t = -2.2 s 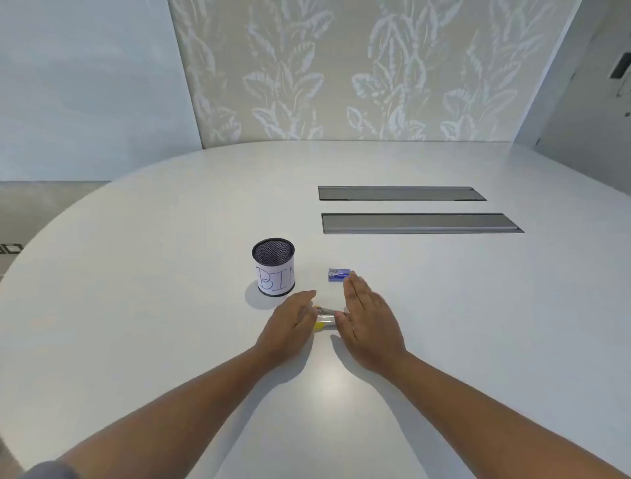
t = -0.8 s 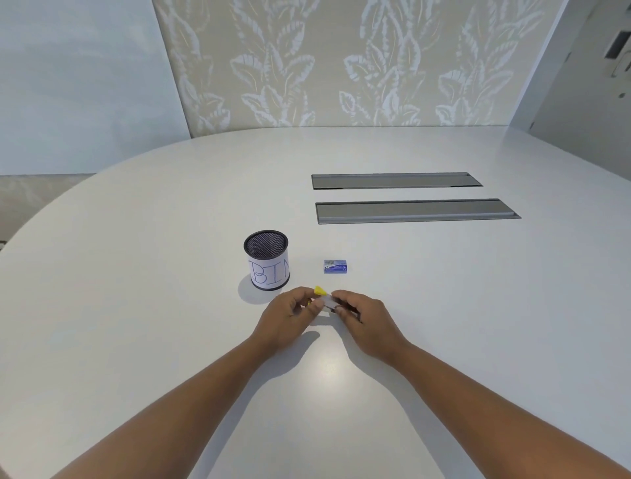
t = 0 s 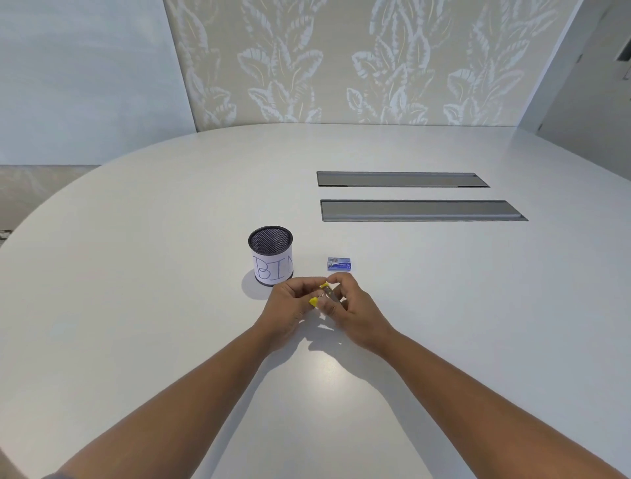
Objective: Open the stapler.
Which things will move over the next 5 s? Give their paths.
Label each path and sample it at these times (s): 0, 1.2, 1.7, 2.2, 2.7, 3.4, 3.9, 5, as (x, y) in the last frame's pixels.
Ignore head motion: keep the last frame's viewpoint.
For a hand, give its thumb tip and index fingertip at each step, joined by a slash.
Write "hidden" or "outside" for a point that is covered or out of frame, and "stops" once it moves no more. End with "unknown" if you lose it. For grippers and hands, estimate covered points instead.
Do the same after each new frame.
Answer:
yellow and silver stapler: (326, 295) (322, 307) (327, 309) stops
left hand: (326, 297)/(328, 283) (316, 305)/(312, 323) (317, 310)/(318, 319) stops
right hand: (318, 297)/(326, 284) (315, 309)/(326, 313) (319, 312)/(327, 303) (319, 314)/(331, 315) stops

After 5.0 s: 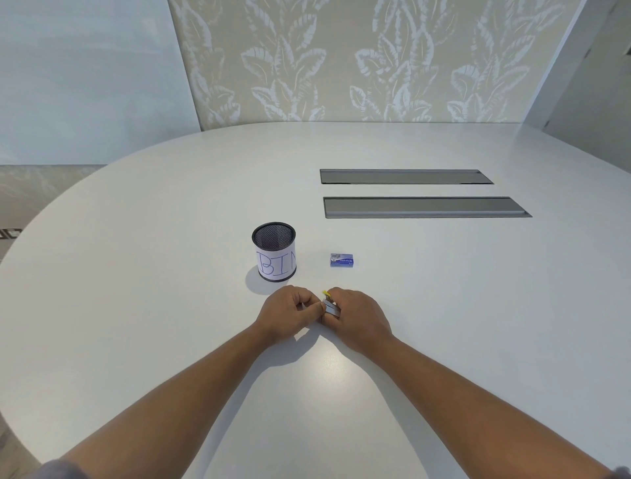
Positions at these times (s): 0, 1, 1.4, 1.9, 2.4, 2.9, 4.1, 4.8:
yellow and silver stapler: (330, 305) (330, 306) (332, 302) (331, 298) (330, 290) (332, 292) (325, 300) (331, 291)
left hand: (321, 305)/(320, 317) (321, 305)/(321, 316) (320, 301)/(320, 314) (322, 287)/(317, 307) (324, 293)/(323, 278) (322, 304)/(319, 289) (324, 313)/(327, 289) (319, 296)/(318, 279)
right hand: (321, 308)/(335, 312) (320, 308)/(334, 311) (318, 305)/(326, 293) (321, 304)/(331, 302) (331, 289)/(322, 295) (341, 282)/(338, 296) (331, 293)/(334, 300) (333, 296)/(331, 282)

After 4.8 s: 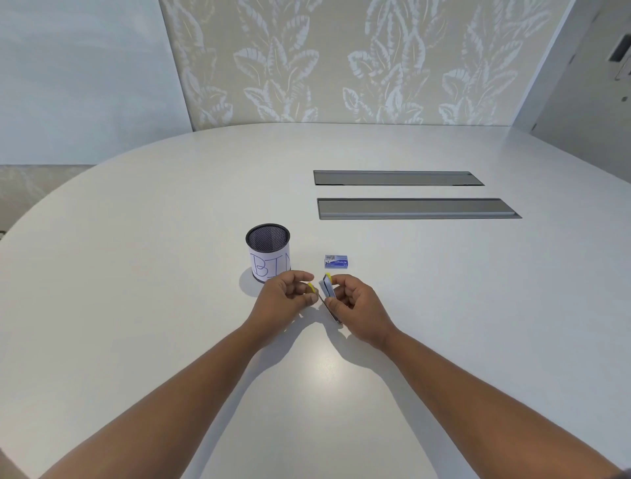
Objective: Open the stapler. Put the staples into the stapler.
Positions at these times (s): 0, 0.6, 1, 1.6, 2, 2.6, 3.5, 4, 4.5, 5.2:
yellow and silver stapler: (326, 292) (329, 288) (333, 288) (332, 285) (334, 286) (335, 296) (316, 308) (323, 309) (327, 310) (328, 323)
left hand: (314, 298)/(313, 281) (331, 285)/(331, 284) (337, 291)/(340, 291) (330, 283)/(334, 287) (332, 279)/(336, 290) (319, 274)/(330, 271) (310, 271)/(318, 274) (309, 274)/(317, 275) (312, 281)/(311, 292) (316, 289)/(323, 288)
right hand: (328, 298)/(326, 284) (326, 301)/(331, 270) (330, 303)/(329, 269) (332, 291)/(334, 284) (336, 292)/(339, 288) (338, 302)/(345, 294) (336, 321)/(346, 324) (332, 331)/(331, 316) (329, 330)/(333, 319) (319, 327)/(334, 329)

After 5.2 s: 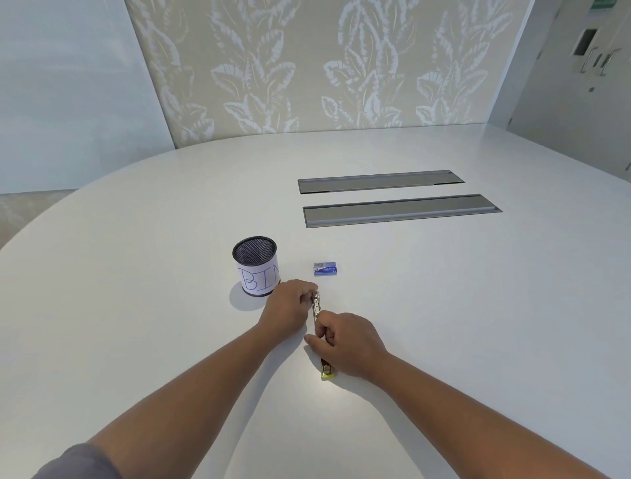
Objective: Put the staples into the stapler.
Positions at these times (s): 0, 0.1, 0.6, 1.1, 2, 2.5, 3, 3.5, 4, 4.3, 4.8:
left hand: (306, 298)/(314, 296) (304, 297)/(314, 277) (302, 298)/(308, 272) (302, 300)/(311, 283) (303, 301)/(314, 290) stops
right hand: (311, 336)/(326, 337) (313, 330)/(322, 328) (314, 321)/(304, 286) (313, 323)/(311, 297) (316, 326)/(317, 304) (317, 327)/(319, 321) (334, 312)/(318, 309) (332, 300)/(316, 294) (325, 304)/(326, 308) (329, 314)/(332, 317) (332, 309)/(321, 310)

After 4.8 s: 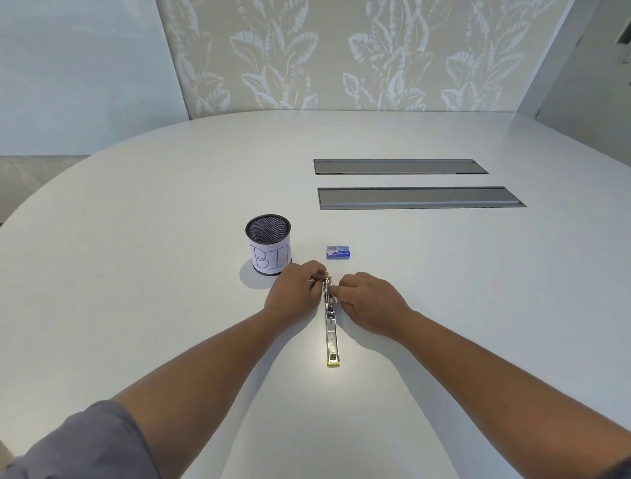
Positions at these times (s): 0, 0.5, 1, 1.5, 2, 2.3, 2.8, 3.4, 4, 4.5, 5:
right hand: (344, 294)/(332, 294) (331, 291)/(329, 293) (336, 288)/(329, 292) (338, 292)/(332, 296) (333, 294)/(328, 294) (342, 282)/(337, 280) (345, 286)/(346, 283) (346, 286)/(345, 284) (346, 286)/(346, 283) (348, 287)/(345, 283) (338, 278)/(338, 274)

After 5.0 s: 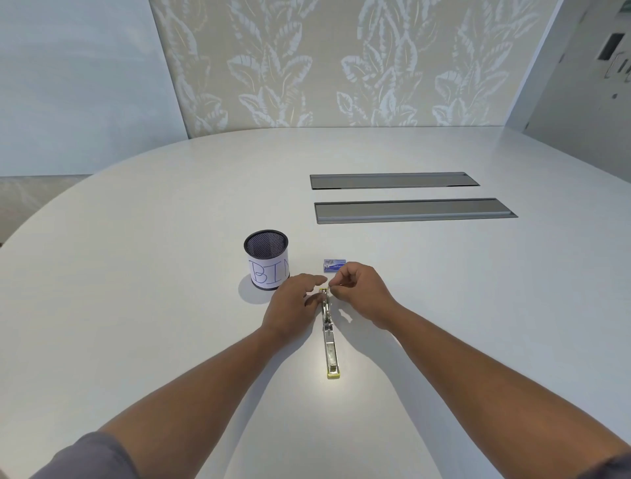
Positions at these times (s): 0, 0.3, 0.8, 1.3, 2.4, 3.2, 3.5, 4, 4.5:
small strip of staples: (328, 286) (320, 287) (320, 261) hidden hidden hidden hidden hidden hidden
left hand: (321, 296)/(324, 282) (314, 294)/(322, 287) (315, 263)/(315, 263) (253, 252)/(261, 247) (327, 267)/(324, 256) (338, 271)/(333, 261) stops
right hand: (336, 292)/(335, 288) (327, 292)/(330, 287) (341, 288)/(340, 290) (343, 290)/(340, 291) (352, 278)/(351, 262) (348, 270)/(344, 258) (348, 272)/(345, 263) (349, 267)/(346, 261) (351, 264)/(346, 265)

